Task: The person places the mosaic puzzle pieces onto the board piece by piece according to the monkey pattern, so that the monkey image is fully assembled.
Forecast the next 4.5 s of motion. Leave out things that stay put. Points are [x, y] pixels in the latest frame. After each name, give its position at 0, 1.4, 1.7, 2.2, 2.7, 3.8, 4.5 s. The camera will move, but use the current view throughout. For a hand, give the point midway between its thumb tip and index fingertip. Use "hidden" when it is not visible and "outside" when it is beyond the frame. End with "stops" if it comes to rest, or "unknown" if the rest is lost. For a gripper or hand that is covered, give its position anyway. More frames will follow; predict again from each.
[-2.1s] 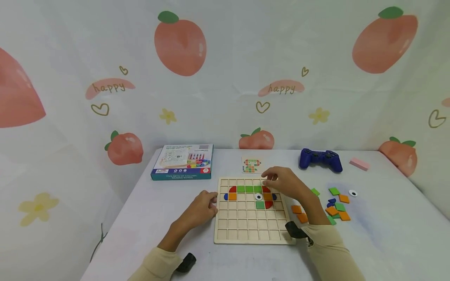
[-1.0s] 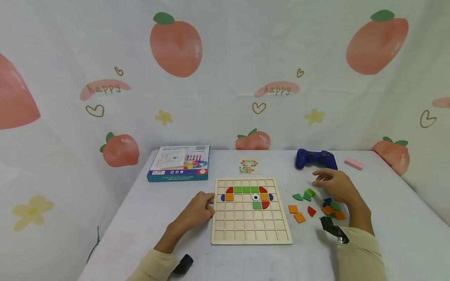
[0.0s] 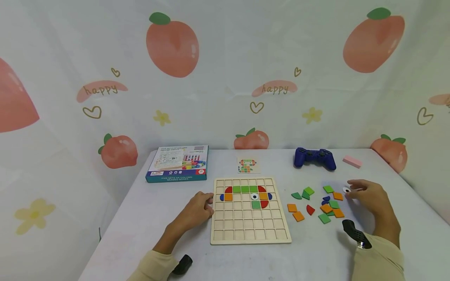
white eye tile: [347, 190] [341, 187] [328, 180] [303, 178] [278, 181] [246, 193] [239, 197]
right hand: [349, 190] [343, 189] [329, 183] [301, 181] [276, 183] [243, 196] [237, 199]

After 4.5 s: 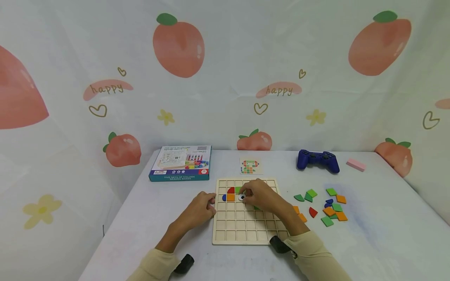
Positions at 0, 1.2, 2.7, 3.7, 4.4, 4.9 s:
red quarter-circle tile: [313, 212] [313, 212] [313, 212] [313, 211] [293, 205] [277, 202]
right hand: [239, 200] [246, 194] [308, 214] [312, 215] [292, 209] [275, 206]

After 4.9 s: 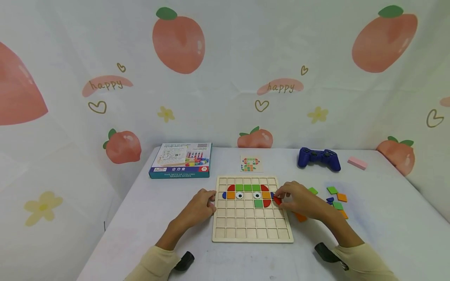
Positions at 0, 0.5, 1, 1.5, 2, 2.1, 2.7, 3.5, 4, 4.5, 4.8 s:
red quarter-circle tile: [278, 201] [260, 198] [244, 199] [233, 202] stops
right hand: [275, 204] [258, 201] [242, 203] [232, 205] [229, 206] [229, 205] [229, 205] [249, 193] [272, 186] [297, 186] [309, 189]

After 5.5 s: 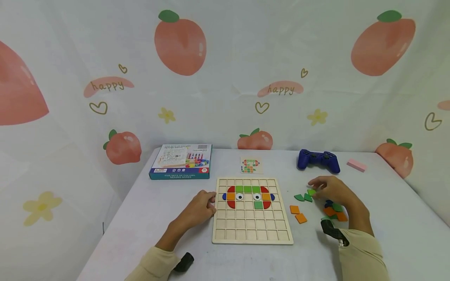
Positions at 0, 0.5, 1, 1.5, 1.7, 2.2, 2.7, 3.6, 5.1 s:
light green square tile: [311, 192] [311, 189] [298, 186] [276, 189] [267, 191] [250, 199] [241, 204] stops
right hand: [312, 193] [312, 192] [297, 189] [274, 191] [265, 193] [247, 201] [239, 206] [239, 207] [251, 197]

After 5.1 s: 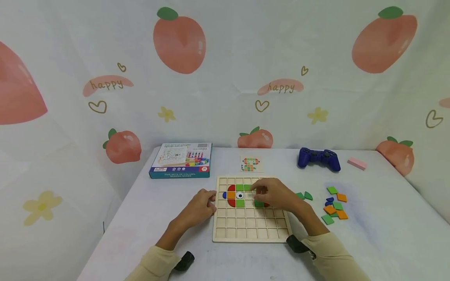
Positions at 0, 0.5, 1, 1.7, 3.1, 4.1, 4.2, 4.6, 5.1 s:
orange square tile: [330, 209] [330, 209] [330, 209] [329, 209] [313, 207] [268, 204] [265, 204] [251, 206] [241, 211]
right hand: [251, 196] [287, 192] [312, 200] [326, 209] [310, 210] [264, 207] [261, 207] [249, 210] [238, 214]

